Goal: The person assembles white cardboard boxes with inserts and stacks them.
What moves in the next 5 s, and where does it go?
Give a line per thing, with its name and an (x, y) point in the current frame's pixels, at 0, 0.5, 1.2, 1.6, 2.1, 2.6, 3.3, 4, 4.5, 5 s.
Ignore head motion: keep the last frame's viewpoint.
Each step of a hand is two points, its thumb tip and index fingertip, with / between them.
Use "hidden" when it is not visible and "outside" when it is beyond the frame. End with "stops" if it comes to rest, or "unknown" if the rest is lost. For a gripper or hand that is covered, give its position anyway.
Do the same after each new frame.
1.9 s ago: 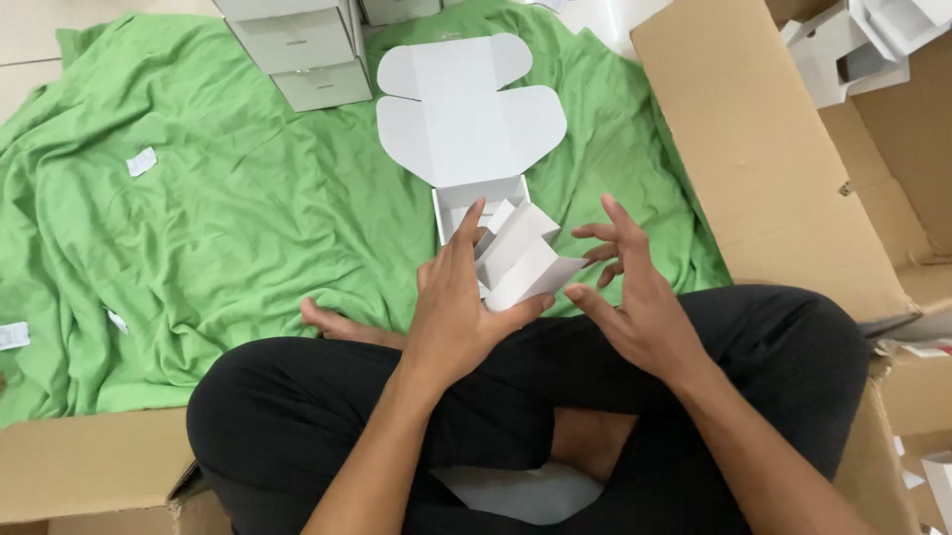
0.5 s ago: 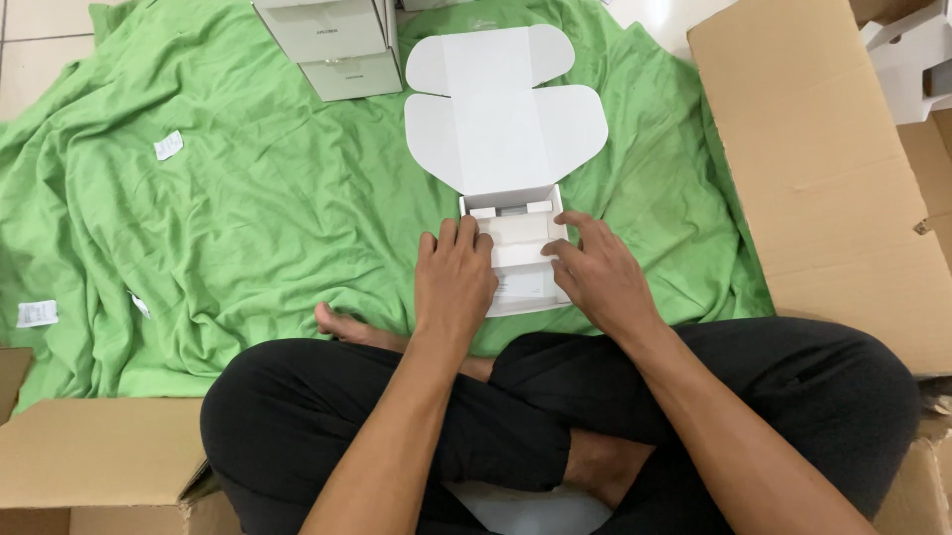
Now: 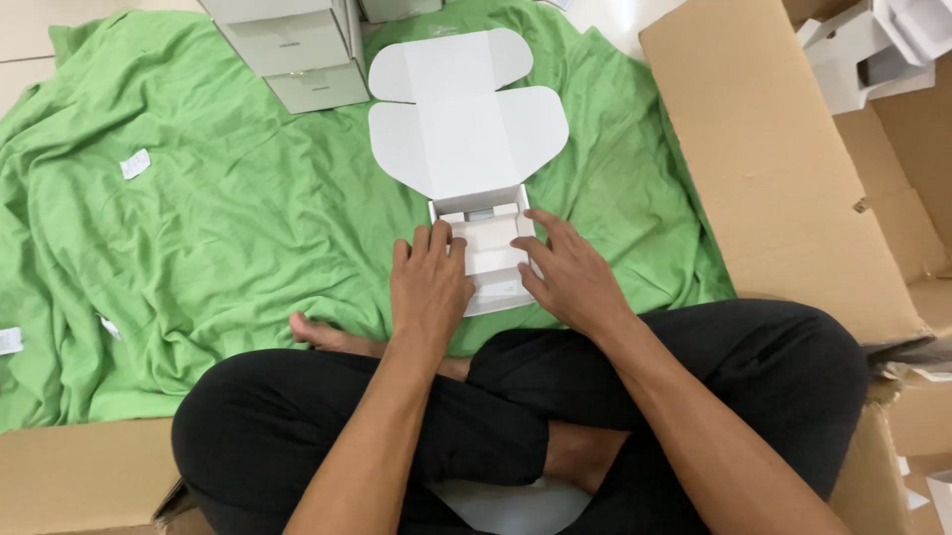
white cardboard insert with finger hole: (915, 25) (915, 25) (915, 25) (915, 25) outside outside outside (532, 265) (485, 251) (513, 243)
left hand: (460, 281)/(455, 249) (546, 289)/(529, 257) (787, 322)/(776, 278) outside outside outside (947, 272)/(913, 216) (458, 267)/(458, 237) (423, 258)/(413, 229) (454, 298)/(432, 219)
right hand: (522, 266)/(518, 242) (602, 289)/(606, 250) (868, 306)/(892, 259) outside outside outside outside (652, 387)/(629, 364) (531, 313)/(548, 266) (551, 293)/(568, 215)

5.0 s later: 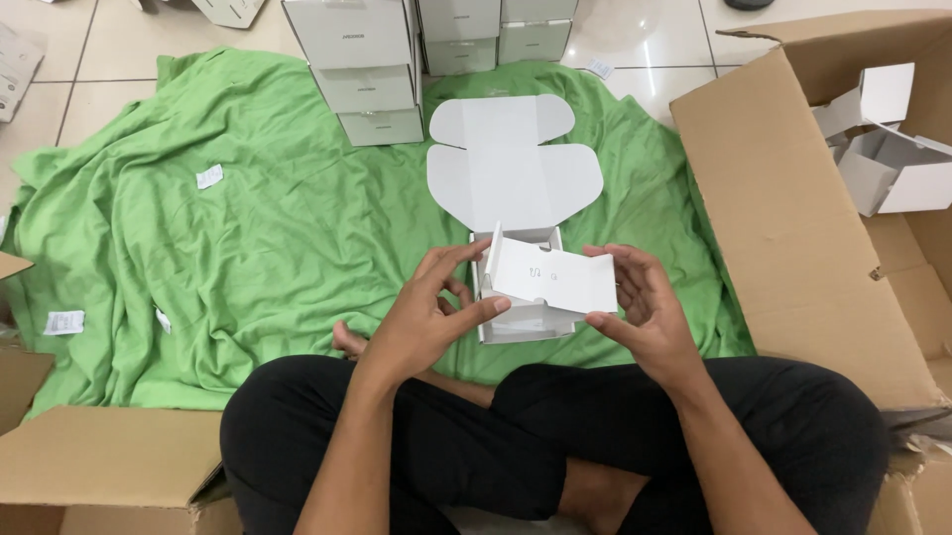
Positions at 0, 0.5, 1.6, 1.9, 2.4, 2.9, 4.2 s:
white cardboard insert with finger hole: (547, 276) (524, 272) (549, 362) (533, 308) (530, 276) (525, 281) (517, 271)
left hand: (503, 309)/(488, 240) (520, 306)/(467, 247) (515, 363)/(523, 288) (505, 291)/(485, 229) (512, 286)/(495, 236) (508, 306)/(493, 246) (488, 297)/(486, 253)
right hand: (588, 318)/(608, 249) (582, 297)/(606, 269) (626, 314)/(591, 302) (583, 332)/(583, 255) (573, 290)/(567, 222) (563, 299)/(560, 230) (542, 294)/(538, 261)

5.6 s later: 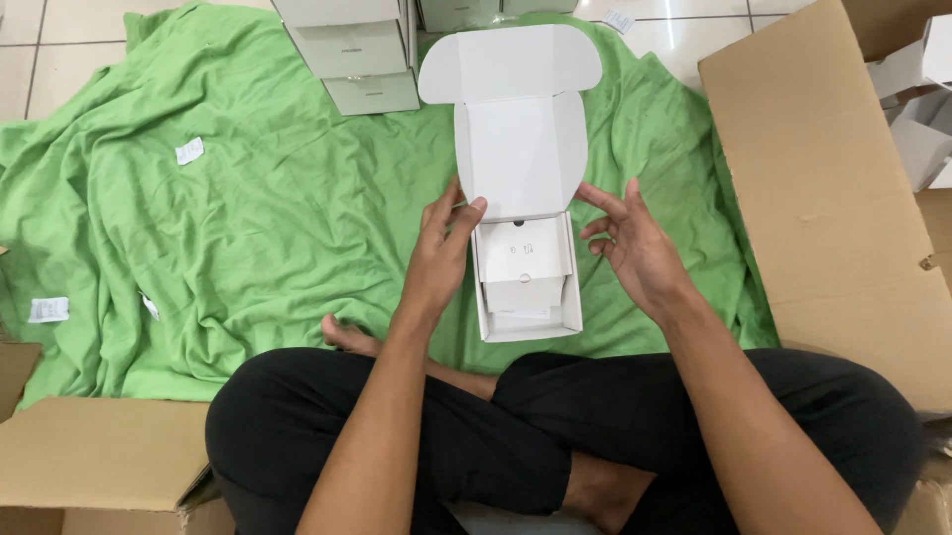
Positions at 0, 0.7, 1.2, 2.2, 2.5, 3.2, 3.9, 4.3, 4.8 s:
white printed product box: (524, 245) (550, 279) (553, 308) (541, 302) (542, 296) (543, 305) (545, 303) (545, 300) (557, 295)
left hand: (483, 208)/(447, 179) (486, 243)/(486, 206) (473, 238)/(492, 225) (506, 335)/(450, 266) (506, 323)/(450, 264) (510, 321)/(494, 321) (514, 326)/(488, 294) stops
right hand: (634, 180)/(576, 190) (632, 201)/(594, 214) (687, 195)/(592, 217) (583, 329)/(613, 275) (583, 315)/(589, 286) (583, 314)/(572, 325) (583, 318)/(577, 308) (584, 317)/(576, 326) (589, 324)/(595, 280)

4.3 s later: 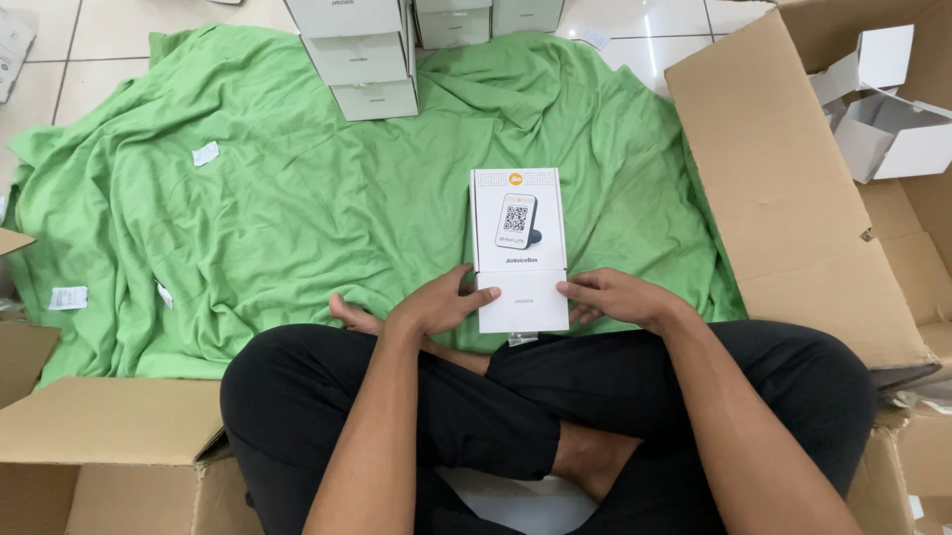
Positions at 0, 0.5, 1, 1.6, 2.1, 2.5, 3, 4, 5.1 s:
white printed product box: (519, 251) (525, 239) (524, 218) (527, 230) (519, 206) (518, 195) (531, 173) outside outside
left hand: (498, 292)/(472, 268) (499, 283)/(471, 262) (488, 248)/(466, 226) (495, 270)/(467, 197) (483, 236)/(471, 216) (486, 238)/(474, 217) (487, 234)/(467, 184) outside outside
right hand: (561, 284)/(556, 299) (564, 286)/(571, 254) (578, 244)/(575, 231) (565, 269)/(567, 199) (571, 239)/(569, 215) (578, 227)/(573, 202) (598, 219)/(583, 196) outside outside

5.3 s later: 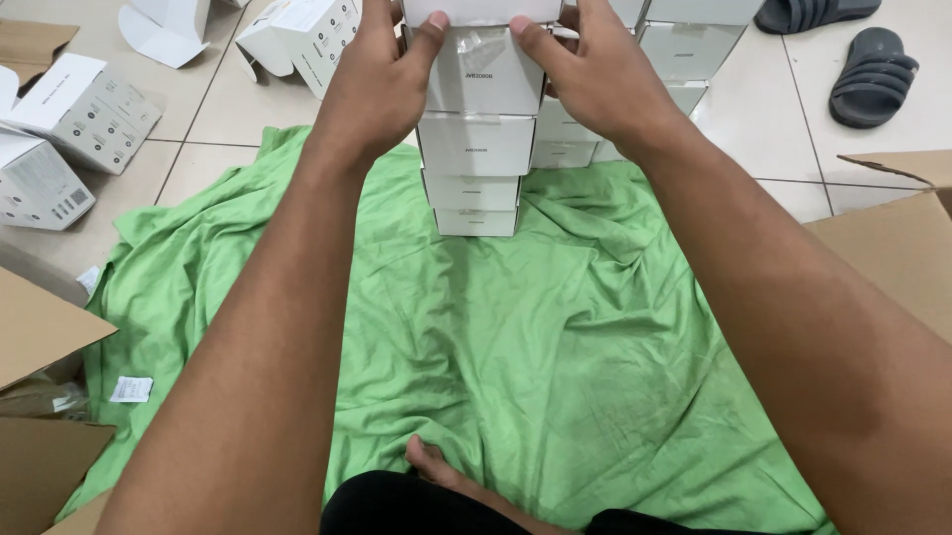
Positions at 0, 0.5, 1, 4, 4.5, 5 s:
white printed product box: (309, 39) (309, 39) (309, 39) (309, 39) (313, 58) (270, 108)
left hand: (441, 18)/outside (410, 51)/outside (554, 385)/(508, 317) (338, 126)/(277, 81) (337, 94)/(318, 69) (283, 174)/(246, 112)
right hand: (520, 28)/outside (559, 69)/outside (657, 353)/(679, 279) unknown

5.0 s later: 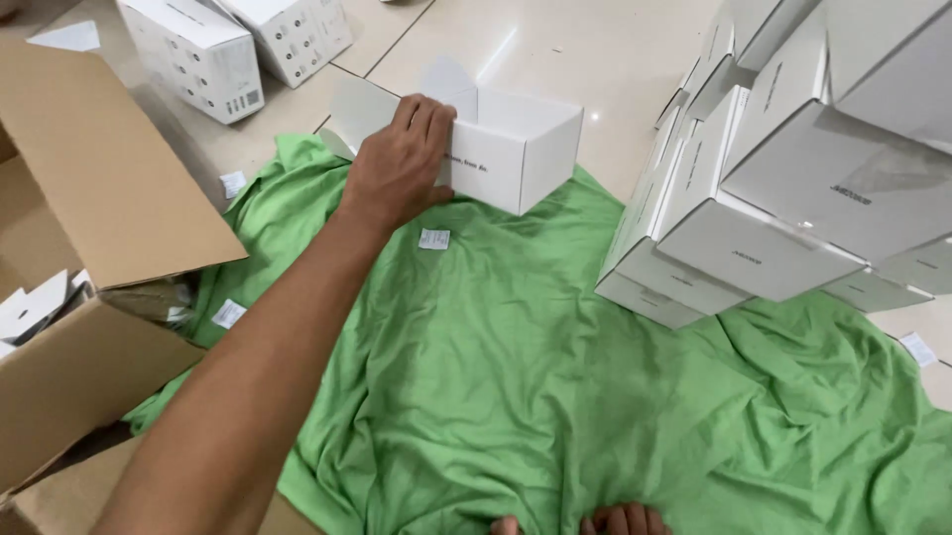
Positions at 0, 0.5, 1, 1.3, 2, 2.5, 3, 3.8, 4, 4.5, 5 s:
white printed product box: (498, 146) outside outside outside outside outside stops
left hand: (445, 194)/(440, 116) outside/(494, 529) outside outside outside outside outside outside outside outside outside

